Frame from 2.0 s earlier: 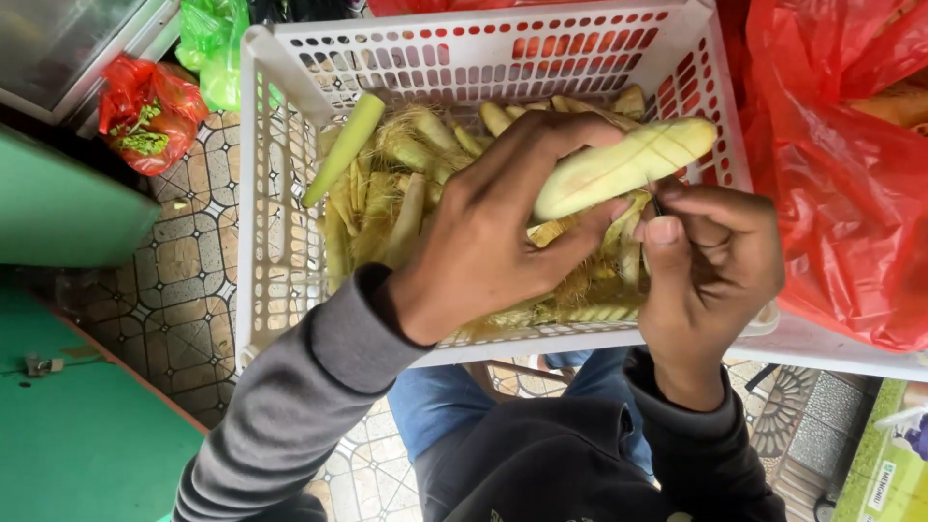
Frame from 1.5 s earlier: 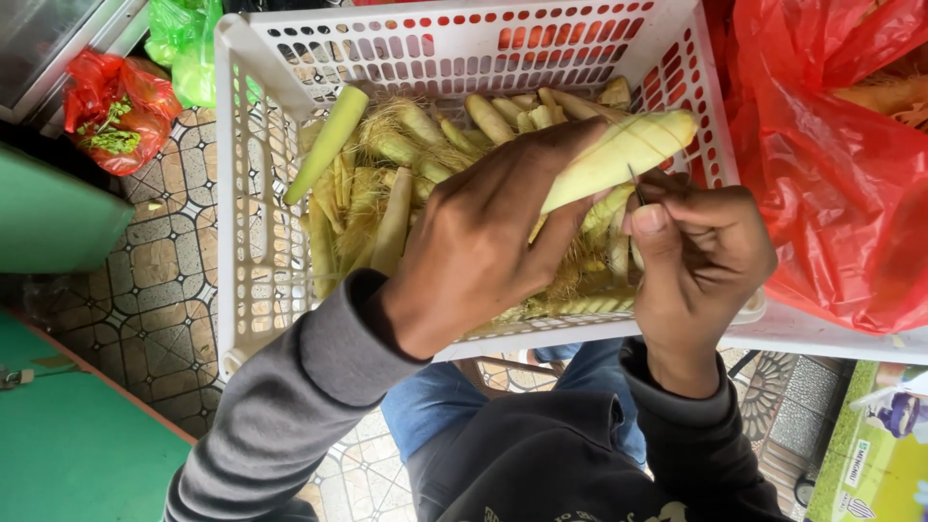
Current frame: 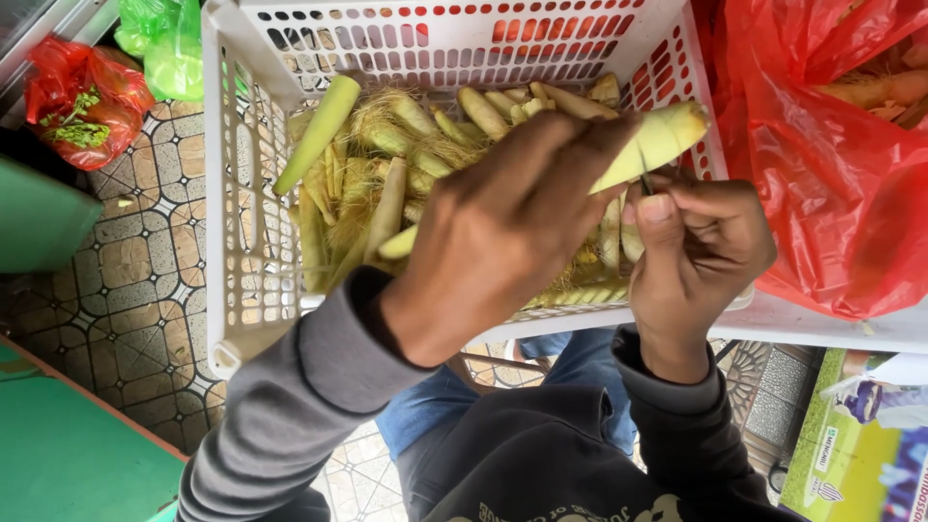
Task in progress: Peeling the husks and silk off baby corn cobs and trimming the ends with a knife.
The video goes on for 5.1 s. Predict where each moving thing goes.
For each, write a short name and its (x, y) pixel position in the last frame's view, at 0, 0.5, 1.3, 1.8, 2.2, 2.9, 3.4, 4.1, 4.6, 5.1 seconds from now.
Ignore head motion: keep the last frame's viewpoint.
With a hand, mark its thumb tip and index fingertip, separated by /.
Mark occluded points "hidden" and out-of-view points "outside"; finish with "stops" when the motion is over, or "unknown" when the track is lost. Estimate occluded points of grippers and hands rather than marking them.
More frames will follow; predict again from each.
black utility knife: (648, 186) (648, 184) (644, 193) (629, 164) (626, 163) (646, 200) (653, 166) (643, 239) (636, 246) hidden
baby corn cob: (609, 164) (609, 162) (583, 127) (588, 139) (591, 138) (563, 200) (565, 90) (555, 96) (544, 98) outside
left hand: (608, 157)/(618, 123) (605, 194)/(618, 112) (598, 167)/(603, 128) (601, 181)/(602, 108) (597, 155)/(607, 121) (575, 162)/(613, 168) (572, 128)/(575, 30) (565, 151)/(545, 30) (562, 153)/(533, 19) unknown
right hand: (658, 197)/(667, 196) (659, 191)/(667, 195) (673, 171)/(674, 185) (643, 172)/(640, 176) (637, 177)/(639, 179) (640, 203)/(649, 189) (655, 187)/(667, 158) (623, 166)/(631, 154) (612, 159)/(617, 149) (509, 173)/(507, 167)

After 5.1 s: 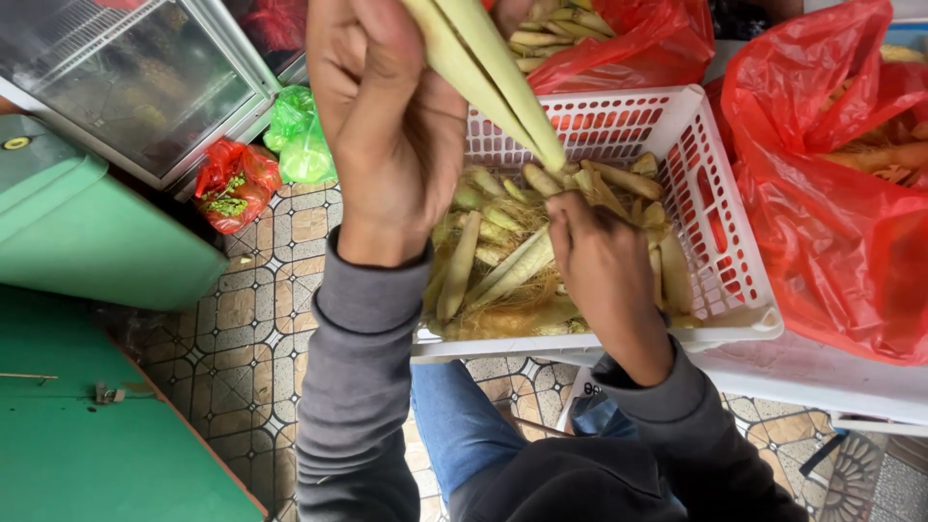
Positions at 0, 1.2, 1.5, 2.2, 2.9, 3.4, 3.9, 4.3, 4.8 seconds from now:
black utility knife: hidden (680, 217) (684, 217) (731, 207) (676, 225) (673, 235) (658, 245) (652, 247) (648, 246)
baby corn cob: (478, 65) (647, 171) (619, 206) (726, 122) (647, 107) (704, 106) (680, 120) (681, 120) (667, 126)
pale split corn husk: hidden (591, 176) (563, 187) (498, 175) (553, 198) stops
left hand: (401, 22)/outside (624, 195)/(611, 155) (570, 166)/(583, 177) (545, 198)/(556, 176) (520, 34)/(561, 64) (615, 112)/(604, 135) (623, 109)/(610, 113) (612, 114)/(607, 119) (598, 113)/(597, 122)
right hand: (556, 212)/(555, 209) (670, 162)/(657, 138) (670, 187)/(657, 133) (774, 141)/(786, 128) (711, 154)/(671, 136) (756, 140)/(694, 114) (726, 147)/(657, 165) (724, 145)/(654, 164) (714, 149)/(654, 170)

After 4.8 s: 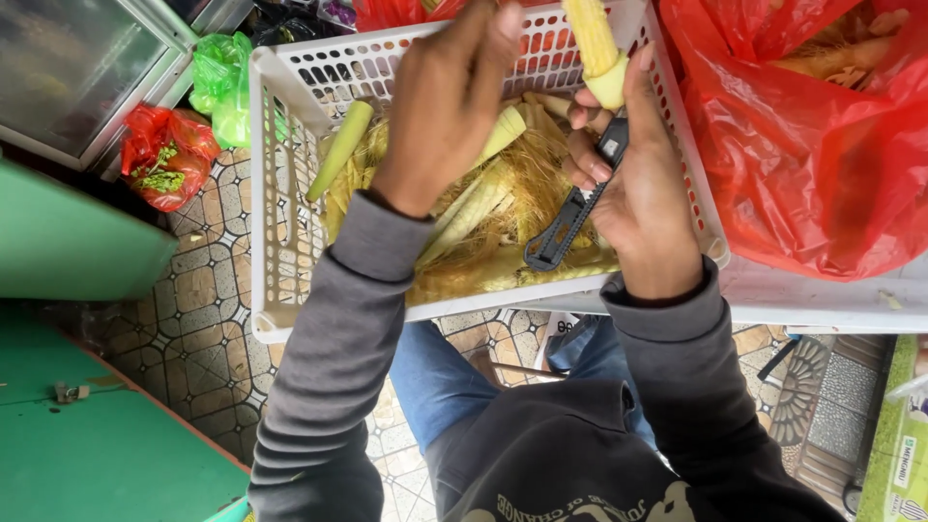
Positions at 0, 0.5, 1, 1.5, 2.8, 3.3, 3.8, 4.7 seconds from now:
black utility knife: (584, 188) (577, 195) (565, 206) (568, 203) (568, 203) (569, 202) (590, 188) (640, 155)
baby corn cob: (594, 41) (573, 59) (541, 77) (534, 68) (545, 62) (544, 60) (528, 61) (549, 48)
left hand: (505, 29)/(515, 43) (445, 18)/(461, 23) (448, 42)/(472, 52) unknown
right hand: (648, 65)/(586, 97) (635, 69)/(579, 123) (599, 87)/(556, 135) (601, 87)/(558, 129) (608, 83)/(561, 127) (610, 81)/(560, 129) (569, 108)/(581, 112) (561, 130)/(620, 106)

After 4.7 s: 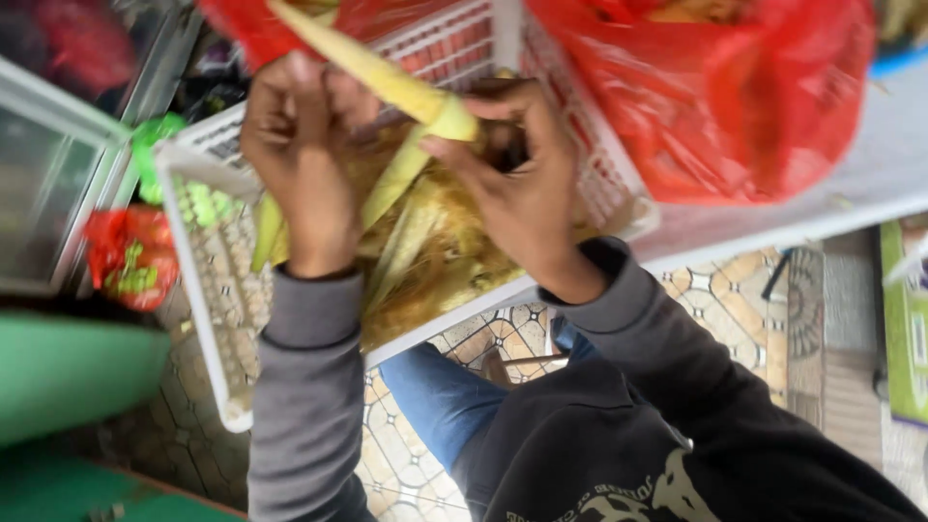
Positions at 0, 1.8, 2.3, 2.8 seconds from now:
black utility knife: (510, 149) (591, 199) (428, 159) (432, 147)
green tapered corn husk: (267, 232) (258, 190) hidden hidden
left hand: (301, 65)/(325, 83) (276, 211)/(246, 192) unknown
right hand: (430, 147)/(472, 110) (609, 142)/(579, 103) (408, 152)/(398, 144) (422, 138)/(415, 126)

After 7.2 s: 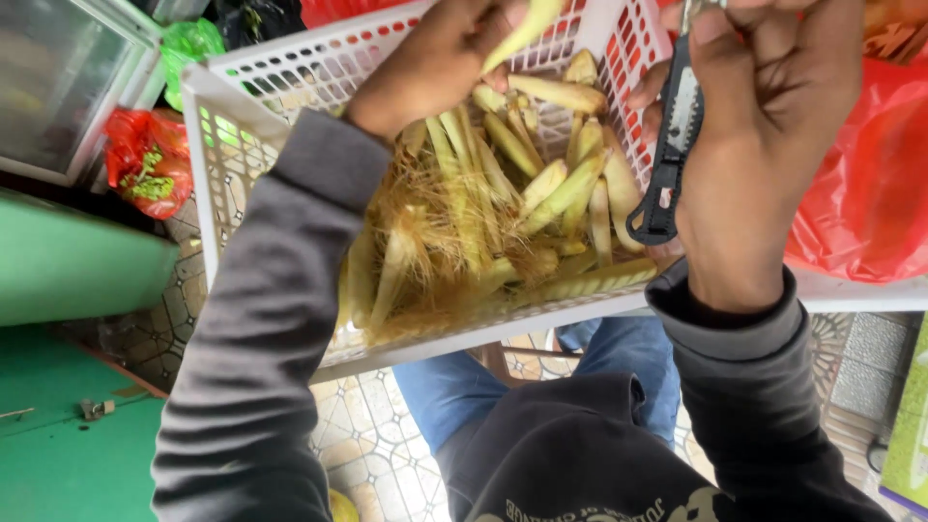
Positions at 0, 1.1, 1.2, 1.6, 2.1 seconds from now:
black utility knife: (673, 130) (627, 132) (626, 137) (619, 142) (625, 132)
unpeeled baby corn cob: (525, 29) (559, 91) (555, 89) (558, 93) (596, 87)
left hand: (518, 24)/outside (581, 144)/(572, 34) (587, 153)/(569, 31) (587, 146)/(559, 34) (550, 106)/(562, 62)
right hand: (719, 8)/(734, 26) (624, 161)/(647, 128) (622, 161)/(641, 126) (623, 165)/(646, 145) (626, 160)/(645, 135)

